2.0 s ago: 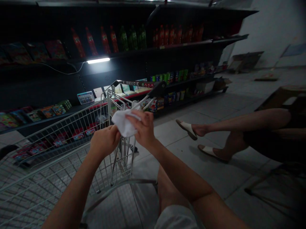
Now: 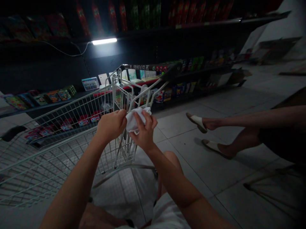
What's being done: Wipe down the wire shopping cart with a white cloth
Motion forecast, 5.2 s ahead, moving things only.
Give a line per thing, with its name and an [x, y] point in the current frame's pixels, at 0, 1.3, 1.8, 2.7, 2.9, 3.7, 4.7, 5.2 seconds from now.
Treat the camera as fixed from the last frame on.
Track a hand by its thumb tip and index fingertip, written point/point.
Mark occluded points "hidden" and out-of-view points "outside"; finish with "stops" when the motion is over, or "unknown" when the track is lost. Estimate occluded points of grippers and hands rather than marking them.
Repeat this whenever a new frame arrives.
wire shopping cart: [86, 134] [87, 131] [88, 132] [88, 130] [89, 132] [92, 129] stops
white cloth: [135, 119] [139, 124] [140, 123] [125, 145] [122, 136] [118, 116] [115, 151] [99, 143]
left hand: [126, 116]/[124, 119] [126, 114]/[123, 118] [126, 114]/[123, 117] [101, 128]/[101, 124] [86, 133]/[83, 137] [105, 121]/[99, 127] [84, 134]/[75, 143] [85, 130]/[82, 139]
right hand: [133, 125]/[135, 111] [143, 128]/[136, 123] [141, 129]/[133, 122] [124, 152]/[119, 151] [124, 142]/[116, 139] [118, 127]/[110, 123] [114, 158]/[110, 158] [99, 149]/[91, 148]

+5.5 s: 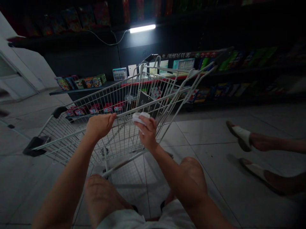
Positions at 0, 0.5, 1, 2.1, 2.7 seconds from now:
white cloth: [141, 118] [124, 127] [133, 140] [147, 129] [140, 112]
left hand: [116, 114]/[110, 122] [120, 116]/[114, 123] stops
right hand: [138, 127]/[131, 123] [124, 134]/[120, 133] [130, 145]/[128, 146] [149, 136]/[146, 128] [143, 122]/[134, 116]

